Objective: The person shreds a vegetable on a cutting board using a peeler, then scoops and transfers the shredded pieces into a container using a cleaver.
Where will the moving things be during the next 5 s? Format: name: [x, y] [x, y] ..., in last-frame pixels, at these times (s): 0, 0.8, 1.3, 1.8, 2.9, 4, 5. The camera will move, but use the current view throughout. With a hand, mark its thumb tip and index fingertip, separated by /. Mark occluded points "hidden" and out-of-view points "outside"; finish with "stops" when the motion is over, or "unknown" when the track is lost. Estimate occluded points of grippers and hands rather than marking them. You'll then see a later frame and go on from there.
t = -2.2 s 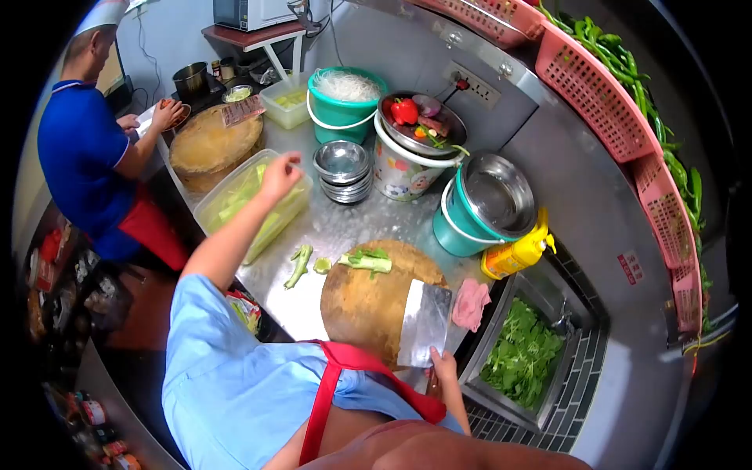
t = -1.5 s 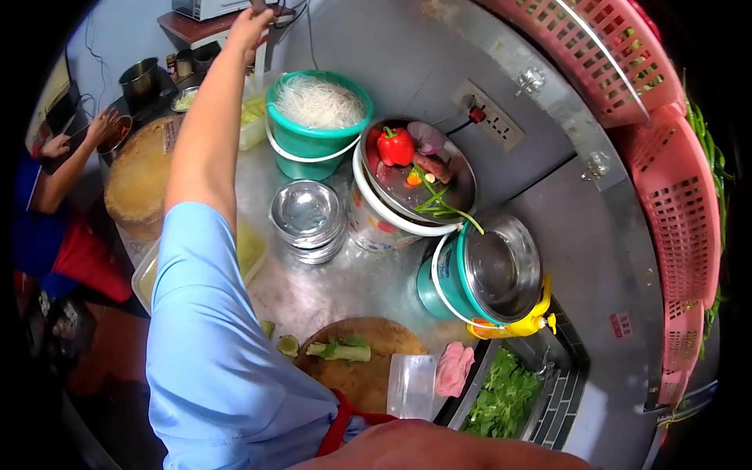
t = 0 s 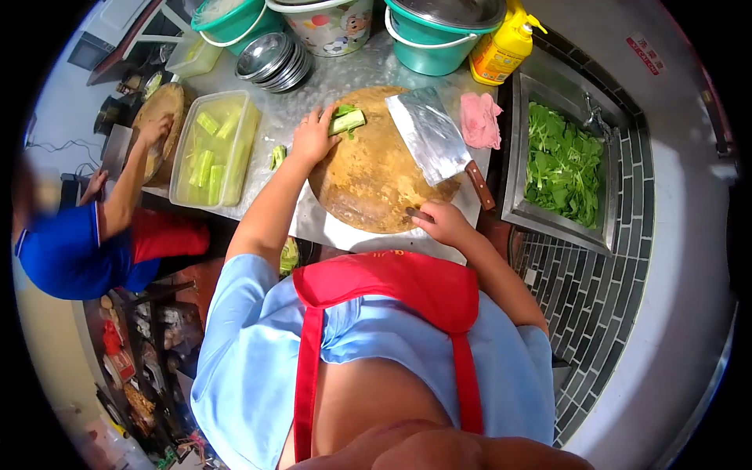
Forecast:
thick green vegetable stalk: [343, 122] [386, 170] [381, 168] [398, 186] [347, 164] [385, 184] [355, 177]
metal vegetable peeler: [417, 214] [411, 188] [377, 182] hidden [332, 194] hidden [351, 171]
left hand: [339, 140]/[331, 109] [383, 165]/[372, 168] [374, 150]/[366, 149] [348, 170]/[359, 160] [339, 168]/[349, 168] [362, 166]/[353, 143] [343, 161]/[358, 172]
right hand: [414, 220]/[425, 219] [389, 190]/[391, 193] [377, 192]/[380, 194] [421, 204]/[408, 207] [380, 178]/[381, 172] [392, 166]/[388, 162] [412, 132]/[397, 145]

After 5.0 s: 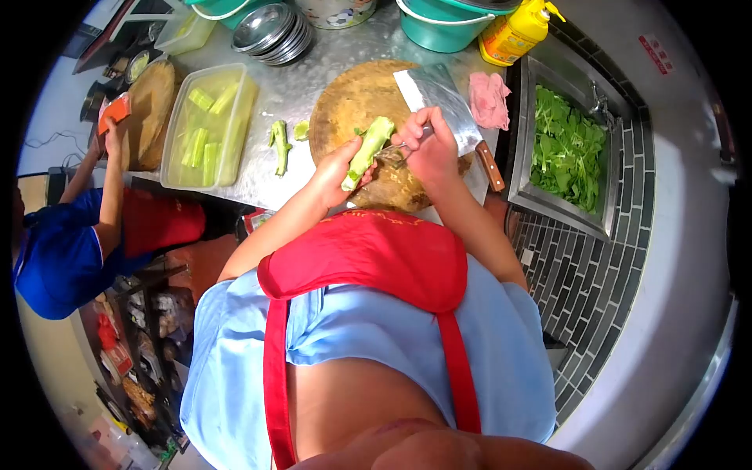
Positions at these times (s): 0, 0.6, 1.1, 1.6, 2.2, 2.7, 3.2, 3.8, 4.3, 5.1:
thick green vegetable stalk: [367, 153] [360, 161] [365, 160] [362, 163] [353, 157] [350, 160] [346, 164] [345, 164] [359, 166] [363, 158]
metal vegetable peeler: [399, 149] [381, 140] [373, 149] [390, 132] [396, 137] [396, 140] [395, 145] [399, 148] [384, 138] [399, 131]
left hand: [357, 137]/[372, 149] [356, 148]/[371, 156] [354, 146]/[370, 153] [356, 151]/[369, 161] [345, 145]/[361, 152] [345, 151]/[352, 156] [337, 157]/[348, 159] [335, 156]/[349, 166] [351, 156]/[363, 160] [349, 152]/[363, 157]
right hand: [436, 109]/[421, 121] [429, 91]/[417, 119] [411, 95]/[404, 120] [427, 76]/[421, 106] [402, 98]/[405, 115] [404, 108]/[401, 121] [405, 113]/[400, 126] [441, 106]/[425, 123] [424, 93]/[416, 121] [437, 89]/[432, 117]

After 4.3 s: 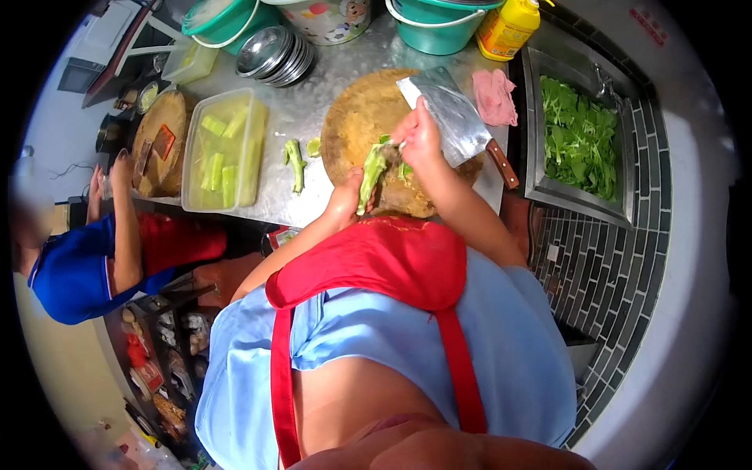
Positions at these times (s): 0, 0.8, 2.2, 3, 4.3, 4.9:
metal vegetable peeler: [391, 147] [405, 139] [391, 145] [410, 136] [377, 171] [381, 167]
right hand: [425, 99]/[420, 127] [436, 93]/[435, 121] [422, 97]/[421, 122] [441, 93]/[438, 117] [407, 110]/[409, 138] [411, 104]/[410, 133]

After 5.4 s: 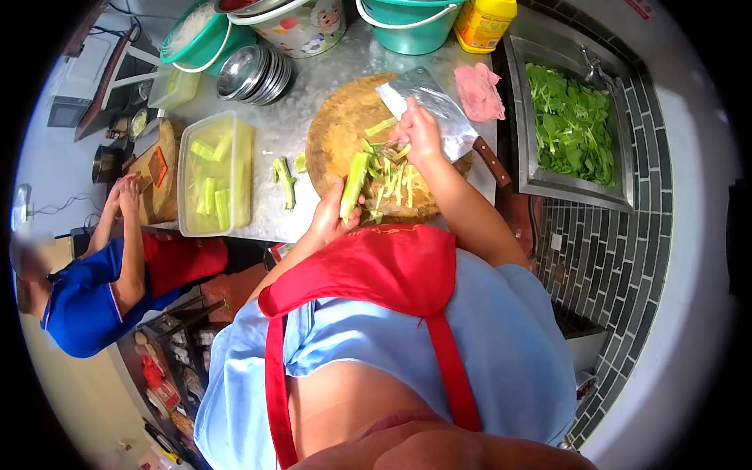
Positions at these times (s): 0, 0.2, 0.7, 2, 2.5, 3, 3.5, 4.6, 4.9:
metal vegetable peeler: [387, 147] [377, 153] [377, 154] [384, 149] [391, 142] [377, 152] [373, 160] [387, 146] [403, 140]
right hand: [408, 100]/[409, 123] [377, 122]/[381, 138] [414, 102]/[407, 131] [415, 98]/[417, 127] [414, 92]/[416, 118] [400, 97]/[404, 124] [404, 109]/[406, 138] [420, 97]/[420, 120] [444, 96]/[438, 123]

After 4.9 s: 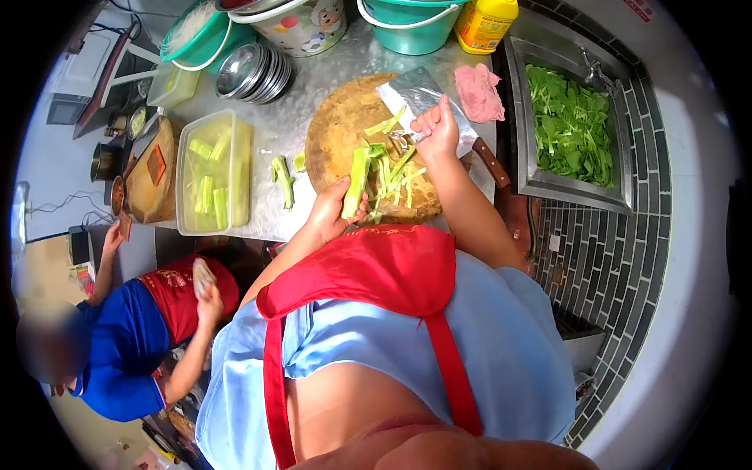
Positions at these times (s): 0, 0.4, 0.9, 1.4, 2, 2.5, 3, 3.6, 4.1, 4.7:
metal vegetable peeler: [403, 140] [366, 174] [361, 185] [374, 160] [363, 180] [383, 150] [365, 173] [372, 160] [364, 178] [358, 188]
right hand: [444, 96]/[438, 123] [394, 108]/[396, 138] [383, 118]/[388, 147] [409, 108]/[410, 139] [391, 112]/[396, 142] [423, 98]/[419, 128] [394, 106]/[395, 136] [397, 101]/[399, 127] [393, 113]/[397, 143] [382, 115]/[385, 144]

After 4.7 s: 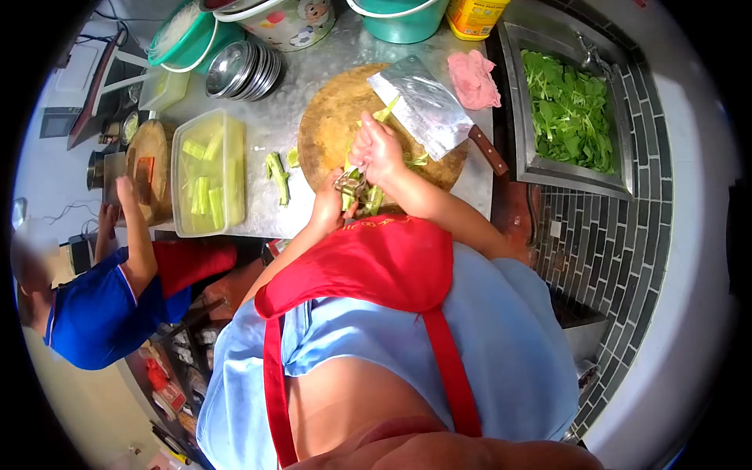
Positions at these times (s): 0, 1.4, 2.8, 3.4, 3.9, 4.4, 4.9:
thick green vegetable stalk: [348, 183] [347, 177] [349, 186] [327, 161] [337, 159] [339, 172] [333, 174]
metal vegetable peeler: [351, 182] [387, 134] [375, 143] [383, 140] stops
left hand: [338, 170]/[354, 174] [334, 174]/[353, 182] [338, 180]/[354, 191] [339, 171]/[337, 149] [294, 167]/[319, 161] [344, 186]/[346, 157] [337, 174]/[330, 148]
right hand: [373, 106]/[377, 135] [417, 83]/[416, 108] [404, 86]/[404, 112] [383, 101]/[383, 117] [353, 140]/[353, 141] [341, 163]/[342, 149] [386, 102]/[370, 110]

